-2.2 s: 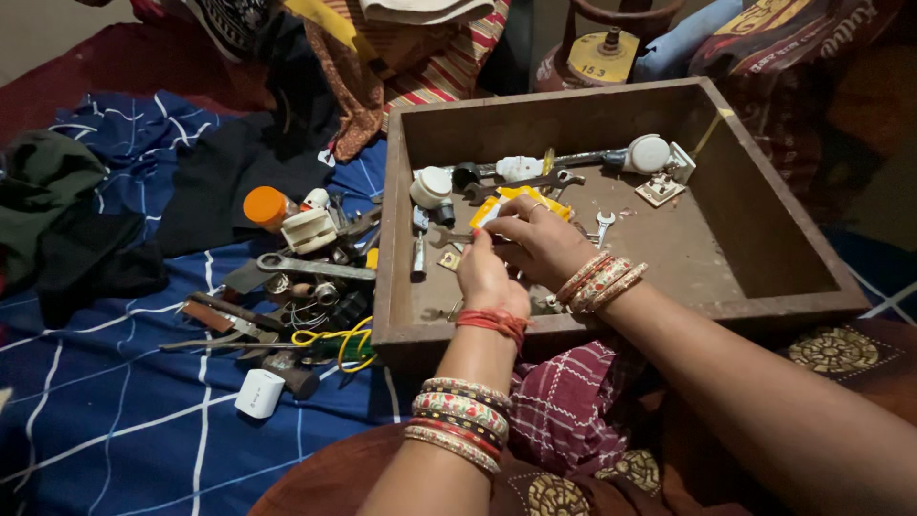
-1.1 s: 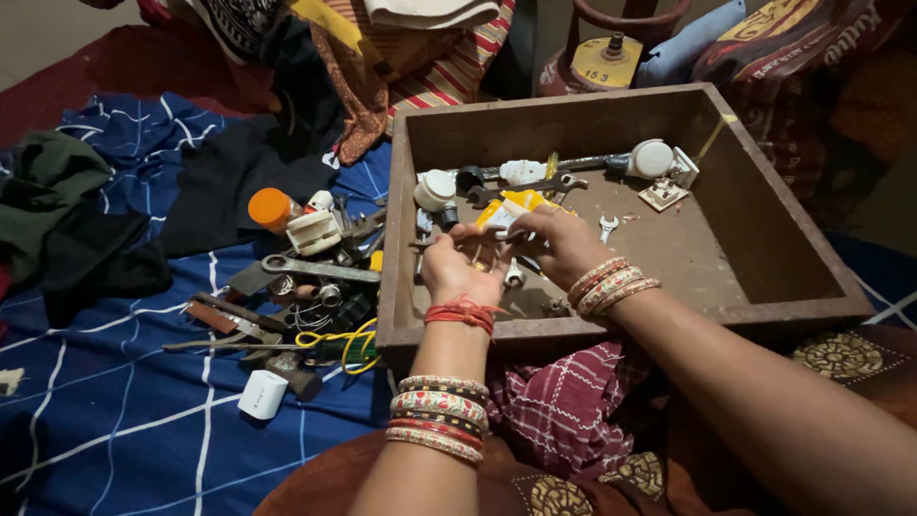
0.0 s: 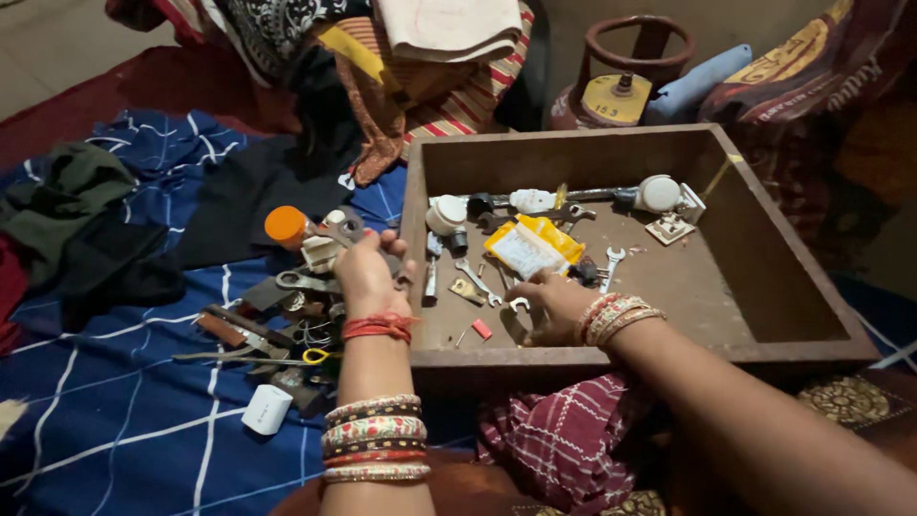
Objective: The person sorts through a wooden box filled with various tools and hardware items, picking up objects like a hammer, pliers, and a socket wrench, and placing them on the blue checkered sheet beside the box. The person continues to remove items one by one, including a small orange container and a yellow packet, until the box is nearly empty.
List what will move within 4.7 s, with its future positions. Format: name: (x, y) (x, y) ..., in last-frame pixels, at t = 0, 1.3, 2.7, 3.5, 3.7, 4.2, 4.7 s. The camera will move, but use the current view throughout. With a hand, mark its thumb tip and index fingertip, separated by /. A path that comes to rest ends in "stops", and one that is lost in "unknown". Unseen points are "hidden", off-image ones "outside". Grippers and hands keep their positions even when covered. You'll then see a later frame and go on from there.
small dark tool with yellow piece: hidden hidden hidden hidden hidden (539, 250) (460, 251)
left hand: (370, 234)/(372, 235) (393, 217)/(342, 211) (529, 259)/(514, 248) (526, 258)/(516, 248) (527, 258)/(518, 249) (482, 250)/(503, 254) (433, 243)/(458, 227)
right hand: (532, 343)/(508, 300) (530, 355)/(529, 351) (563, 347)/(562, 347) (572, 353)/(562, 351) (556, 341)/(569, 337) (519, 267)/(521, 266) (432, 259)/(426, 237)

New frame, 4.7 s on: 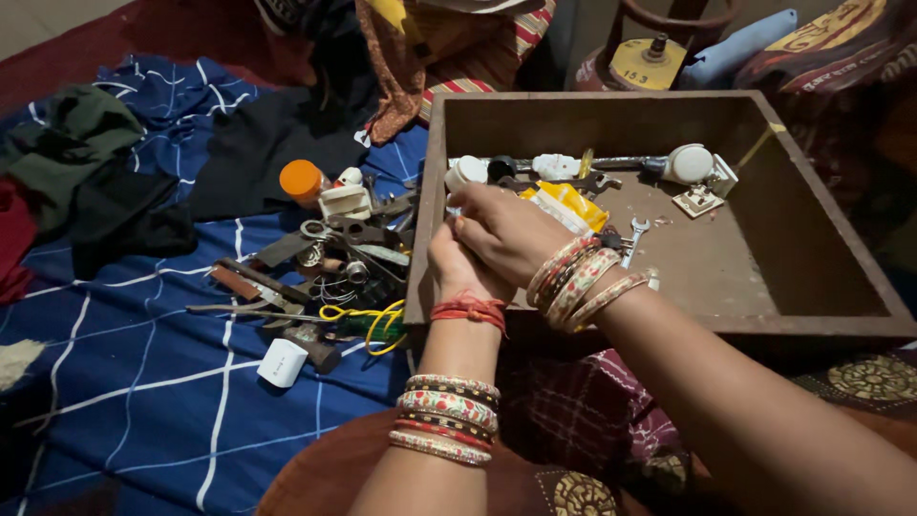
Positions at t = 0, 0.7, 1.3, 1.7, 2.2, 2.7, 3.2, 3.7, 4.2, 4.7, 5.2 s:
small dark tool with yellow piece: (483, 219) (370, 217) (354, 230) (344, 238) (358, 244) (372, 250) (388, 256) stops
small red plastic piece: hidden hidden hidden hidden hidden hidden hidden hidden (510, 235) (499, 257) (487, 261)
left hand: (455, 209)/(482, 193) (349, 208)/(362, 199) (332, 240)/(343, 244) (323, 230)/(331, 211) (324, 217)/(328, 214) (378, 193)/(376, 200) (444, 190)/(440, 184) (467, 197)/(473, 191) (497, 222)/(510, 228) (486, 217)/(496, 222) (480, 224)/(487, 222)
right hand: (458, 224)/(452, 201) (500, 280)/(487, 251) (505, 307)/(487, 285) (504, 305)/(495, 289) (500, 298)/(465, 272) (502, 305)/(492, 287) (516, 292)/(499, 270) (514, 294)/(507, 261) (517, 225)/(523, 219) (565, 157)/(579, 136) (586, 187)/(594, 178)

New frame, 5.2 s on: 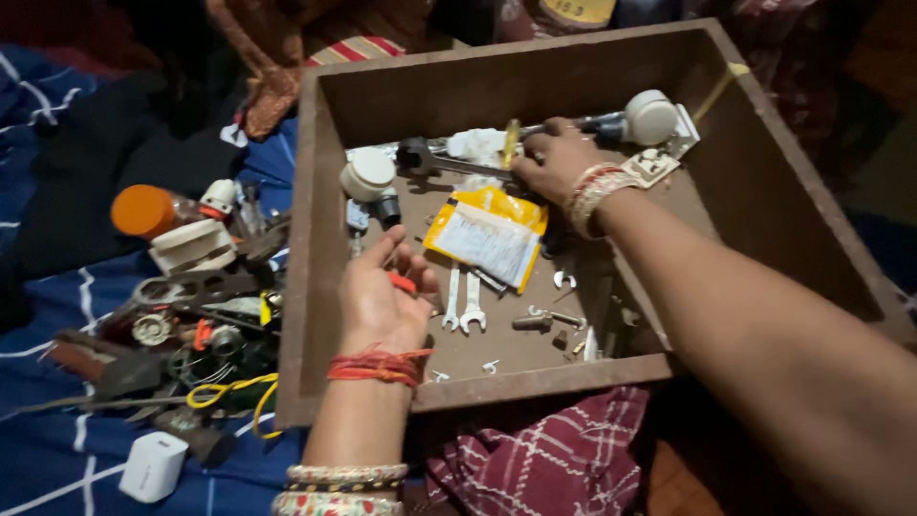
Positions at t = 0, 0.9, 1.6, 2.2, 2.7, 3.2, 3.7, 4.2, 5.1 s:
long dark double-ended spanner: (480, 169) (457, 199) (457, 199) (457, 199) (457, 199) hidden hidden hidden hidden
small red plastic piece: (403, 284) (398, 281) (406, 276) (414, 278) (422, 280) hidden hidden hidden hidden
round white bulb holder with black base: (648, 119) hidden (569, 184) hidden hidden (557, 182) (557, 182) (557, 182) hidden
round white bulb holder with black base: (370, 178) (370, 178) (370, 178) (370, 178) (370, 178) (362, 180) (400, 239) (416, 256) (416, 256)
white square socket plate: (685, 130) (685, 130) (685, 130) (685, 130) (685, 130) (685, 130) (685, 130) (586, 140) (485, 150)
white plug adapter: (477, 145) (477, 145) (477, 145) (477, 145) (442, 154) (465, 145) (484, 172) stops
right hand: (515, 162)/(526, 146) (590, 131)/(626, 76) (538, 156)/(557, 145) (502, 140)/(535, 108) (422, 170)/(436, 130) (367, 215)/(379, 155) (435, 263)/(425, 221) (539, 115)/(593, 73) (486, 155)/(540, 132)

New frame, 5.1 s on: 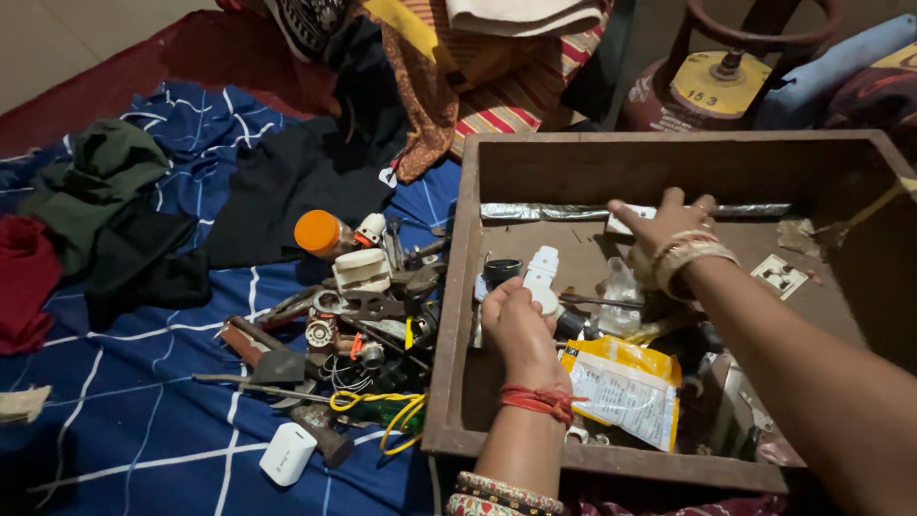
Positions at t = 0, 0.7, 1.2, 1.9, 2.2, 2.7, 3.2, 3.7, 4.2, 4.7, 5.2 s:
round white bulb holder with black base: hidden hidden (722, 297) (766, 320) (807, 297) stops
white square socket plate: (630, 218) hidden hidden hidden hidden (579, 323) (581, 328) (595, 346) (570, 345) stops
white plug adapter: (542, 269) (542, 269) (549, 292) (592, 408) stops
long foil-wrapped rod: (602, 212) (634, 258) (687, 307) outside stops
small clear plastic bag: (619, 298) (619, 298) hidden hidden hidden hidden hidden hidden (641, 333) (632, 302) (632, 306)
left hand: (522, 290)/(519, 280) (515, 292)/(511, 282) (563, 322)/(520, 302) (569, 374)/(557, 352) (599, 332)/(566, 309) (539, 300)/(580, 295) (557, 279)/(584, 289) (564, 309)/(580, 316) (540, 290)/(561, 303) (546, 288)/(565, 298) (552, 297)/(570, 300)
right hand: (613, 217)/(670, 202) (582, 251)/(609, 234) (552, 301)/(546, 261) (598, 338)/(591, 326) (631, 298)/(618, 294) (603, 338)/(609, 255) (615, 332)/(615, 268) (615, 354)/(613, 323) (624, 283)/(638, 278) (617, 367)/(606, 324) (621, 295)/(622, 280)

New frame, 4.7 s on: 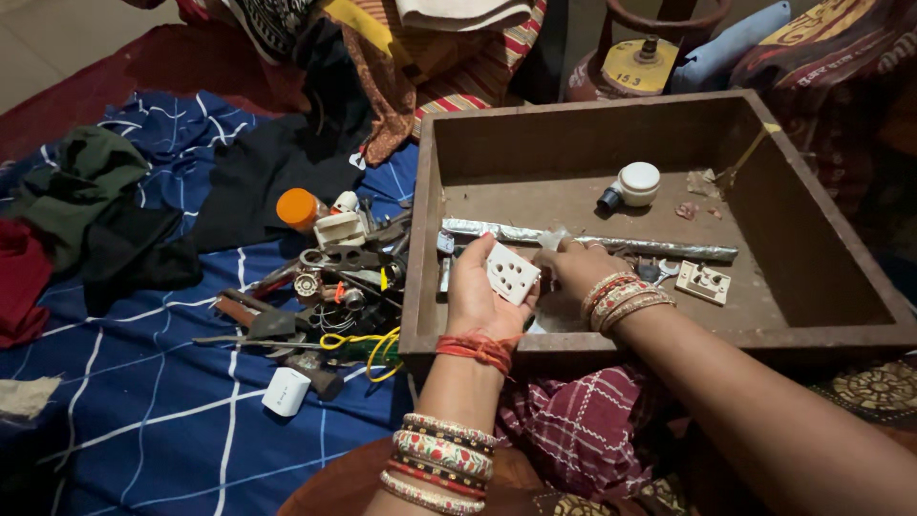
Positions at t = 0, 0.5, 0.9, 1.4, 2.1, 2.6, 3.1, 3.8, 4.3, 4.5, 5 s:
long dark double-ended spanner: hidden (524, 237) (506, 273) (473, 246) (478, 252) (488, 263) (436, 241) (290, 270) (291, 294) (291, 306) (292, 341)
white square socket plate: (510, 272) (513, 279) (520, 286) (507, 266) (508, 266) (509, 269) (464, 241) (343, 268) (332, 283) (332, 284) (380, 330)
white plug adapter: (503, 278) (503, 278) (503, 278) (503, 278) (503, 278) (503, 278) (503, 278) (503, 278) (511, 287) (510, 285) (510, 238)
left hand: (486, 235)/(502, 243) (491, 243)/(506, 246) (494, 230)/(517, 235) (488, 241)/(489, 234) (491, 236)/(496, 242) (487, 228)/(510, 230) (436, 209)/(450, 216) (318, 254)/(335, 244) (302, 269)/(319, 268) (296, 262)/(315, 263) (415, 213)/(386, 201)
right hand: (548, 298)/(539, 267) (538, 228)/(537, 215) (515, 269)/(501, 245) (541, 304)/(521, 257) (534, 251)/(533, 244) (502, 256)/(505, 234) (526, 247)/(525, 228) (531, 304)/(492, 267) (524, 304)/(501, 277) (520, 307)/(505, 277) (513, 251)/(519, 228)

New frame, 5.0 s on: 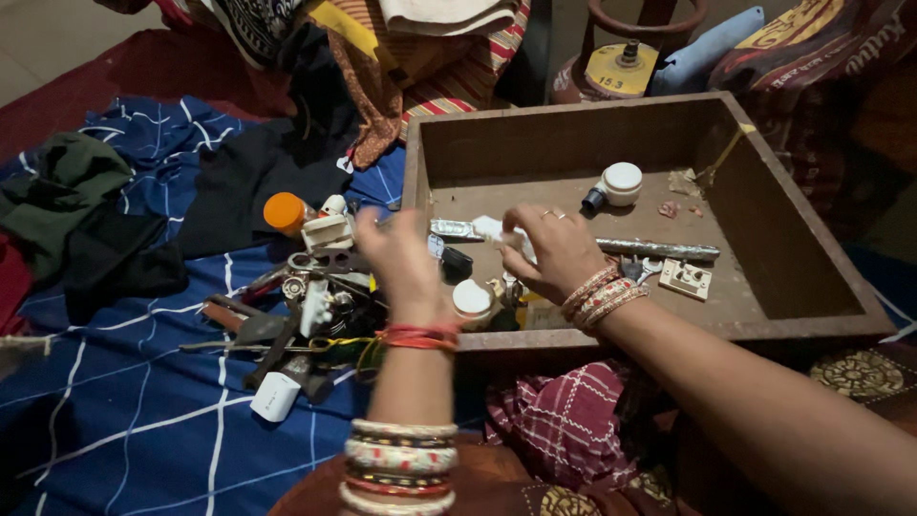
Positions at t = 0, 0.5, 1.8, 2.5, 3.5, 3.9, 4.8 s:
yellow and white packet: (539, 310) (539, 310) (539, 310) (539, 310) (539, 310) (534, 279) (513, 253)
white plug adapter: (502, 235) (507, 232) hidden (360, 288) stops
yellow tester screwdriver: hidden hidden hidden (509, 237) hidden hidden (314, 281)
left hand: (407, 212)/(379, 201) (515, 229)/(489, 209) (308, 226)/(318, 221) (484, 203)/(496, 192) (332, 265)/(316, 246) (331, 261)/(314, 246) (487, 239)/(468, 214)
right hand: (506, 250)/(511, 227) (515, 254)/(513, 216) (548, 207)/(552, 205) (512, 227)/(510, 212) (525, 314)/(514, 272) (521, 270)/(524, 249) (509, 224)/(520, 194)

